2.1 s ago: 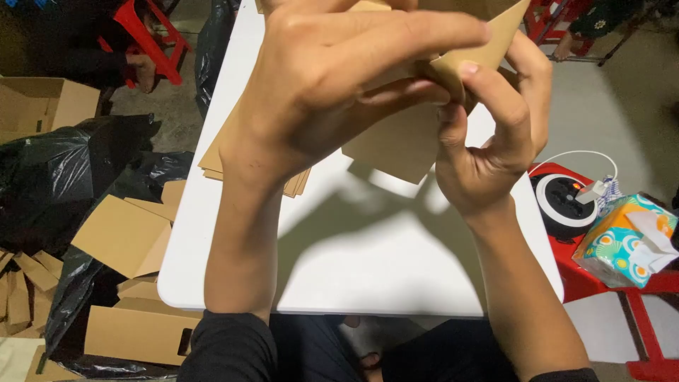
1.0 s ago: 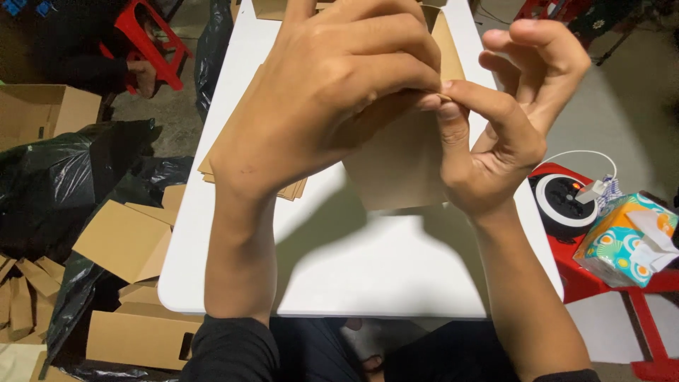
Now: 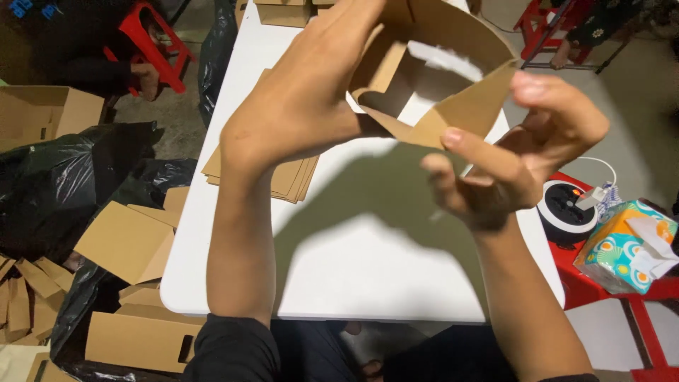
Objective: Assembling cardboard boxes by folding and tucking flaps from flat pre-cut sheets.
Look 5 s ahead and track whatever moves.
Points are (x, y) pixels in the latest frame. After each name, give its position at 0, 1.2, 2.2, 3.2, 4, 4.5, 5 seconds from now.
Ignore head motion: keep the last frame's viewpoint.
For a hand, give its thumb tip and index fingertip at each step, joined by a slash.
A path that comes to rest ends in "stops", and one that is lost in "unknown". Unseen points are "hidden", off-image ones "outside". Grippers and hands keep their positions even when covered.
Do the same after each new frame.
brown cardboard box with window: (435, 80) (456, 97) (403, 103) (402, 119) (427, 96) (447, 91) (442, 87)
left hand: (409, 118)/(410, 27) (459, 86)/(445, 0) (424, 133)/(407, 113) (426, 181)/(388, 160) (455, 75)/(411, 56) (439, 172)/(433, 10) (443, 168)/(431, 8)
right hand: (434, 165)/(443, 138) (405, 145)/(549, 76) (387, 156)/(452, 106) (403, 159)/(450, 123) (393, 178)/(504, 124) (422, 165)/(521, 101) (431, 155)/(477, 100)

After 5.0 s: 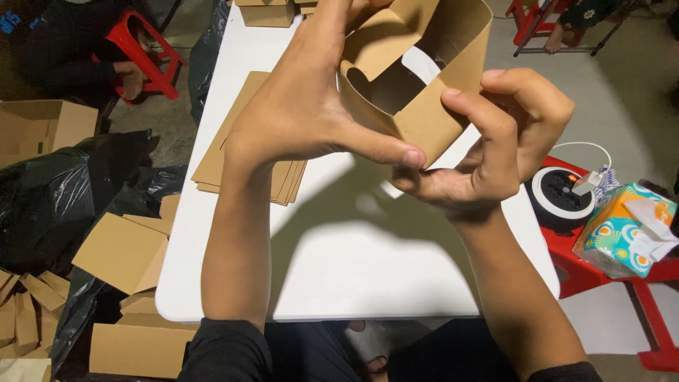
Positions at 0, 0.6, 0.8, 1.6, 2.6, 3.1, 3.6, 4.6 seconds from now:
brown cardboard box with window: (416, 80) (413, 64) (414, 65) (376, 91) (390, 111) (382, 115) (398, 103) (398, 129)
left hand: (423, 162)/(399, 0) (440, 139)/outside (440, 153)/outside (370, 32)/(381, 27) (426, 83)/(428, 73) (431, 79)/(424, 82) (389, 116)/(427, 18) (372, 180)/(395, 149)
right hand: (408, 150)/(453, 91) (464, 73)/(447, 43) (468, 75)/(452, 52) (417, 118)/(418, 56) (438, 88)/(437, 74) (436, 84)/(438, 88) (462, 66)/(466, 64) (413, 184)/(409, 176)

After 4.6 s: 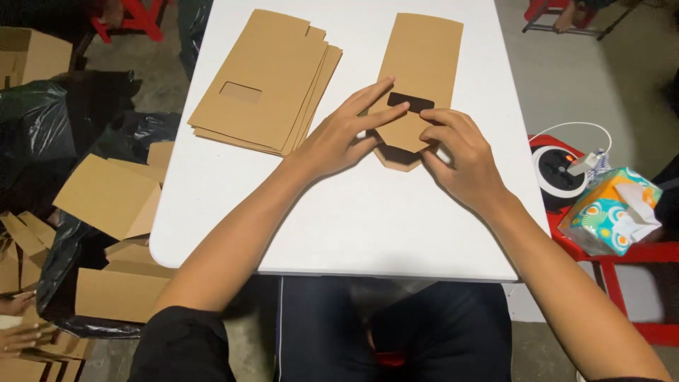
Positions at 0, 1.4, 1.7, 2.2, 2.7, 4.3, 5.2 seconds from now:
brown cardboard box with window: (416, 87) (415, 93) (423, 83) outside (415, 34) outside outside
left hand: (381, 140)/(411, 108) (369, 87)/(385, 79) (373, 118)/(374, 51) outside outside outside outside
right hand: (423, 148)/(422, 138) (436, 161)/(451, 135) (446, 123)/(448, 122) outside outside outside outside

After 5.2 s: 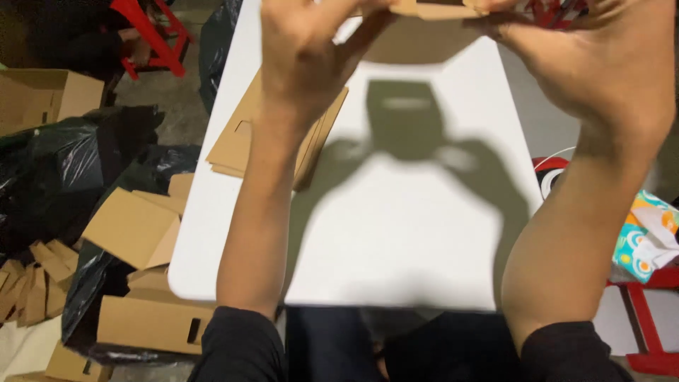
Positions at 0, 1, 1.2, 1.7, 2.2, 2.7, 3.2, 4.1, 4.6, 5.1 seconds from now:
brown cardboard box with window: (424, 27) (410, 152) (410, 150) (413, 140) (424, 156) (417, 157) (413, 152) (409, 149) (406, 148) (406, 112)
left hand: outside/(370, 12) (388, 224)/(402, 191) (387, 223)/(404, 189) (381, 207)/(398, 172) (377, 211)/(378, 209) (372, 197)/(380, 166) (375, 193)/(387, 168) (374, 189)/(384, 176) (367, 190)/(380, 177) (378, 184)/(372, 132)
right hand: (470, 25)/(488, 13) (438, 226)/(459, 225) (435, 226)/(460, 165) (433, 207)/(454, 159) (377, 182)/(372, 149) (391, 214)/(403, 163) (401, 204)/(391, 172) (404, 197)/(395, 181) (411, 200)/(397, 183) (416, 180)/(445, 130)

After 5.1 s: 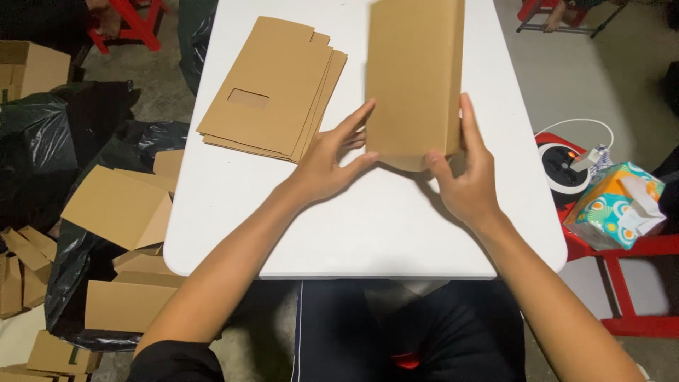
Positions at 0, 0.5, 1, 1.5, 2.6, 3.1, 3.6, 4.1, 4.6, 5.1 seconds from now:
brown cardboard box with window: (414, 80) (386, 102) (381, 104) (383, 107) (383, 107) (384, 101) (387, 98) stops
left hand: (383, 156)/(377, 102) (359, 133)/(356, 105) (379, 173)/(409, 145) (377, 185)/(404, 144) (379, 167)/(392, 148) (386, 166)/(379, 139) (371, 159)/(381, 144) (366, 155)/(378, 143) stops
right hand: (423, 152)/(453, 99) (373, 202)/(390, 151) (413, 187)/(405, 140) (409, 170)/(413, 136) (402, 158)/(397, 153) (398, 159)/(408, 148) (413, 153)/(406, 149) (418, 154)/(407, 149) (421, 152)/(410, 148) (431, 153)/(428, 126)

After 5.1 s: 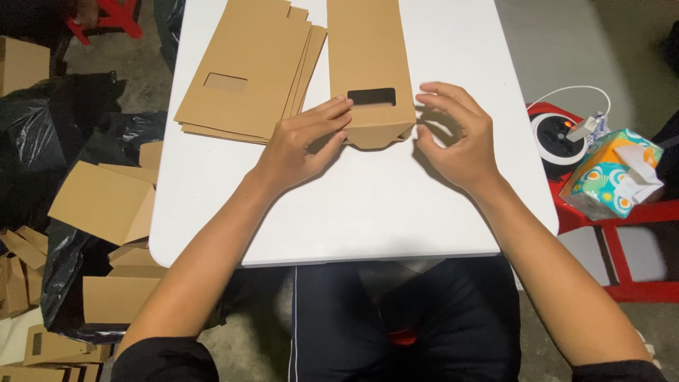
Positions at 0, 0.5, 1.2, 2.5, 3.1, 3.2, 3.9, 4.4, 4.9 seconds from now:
brown cardboard box with window: (369, 66) (369, 66) (378, 72) (393, 80) (378, 96) (377, 97) (349, 99) (354, 104) (302, 134)
left hand: (350, 134)/(357, 118) (346, 132)/(353, 121) (348, 128)/(303, 77) (348, 132)/(341, 88) (302, 90)/(339, 83) (304, 94)/(319, 120) (309, 139)/(309, 76) (317, 148)/(323, 88) (249, 136)/(270, 126)
right hand: (417, 128)/(411, 99) (411, 123)/(408, 112) (403, 147)/(424, 93) (386, 153)/(393, 117) (379, 162)/(384, 136) (376, 166)/(381, 135) (374, 171)/(366, 131) (376, 169)/(368, 129) (366, 191)/(391, 108)

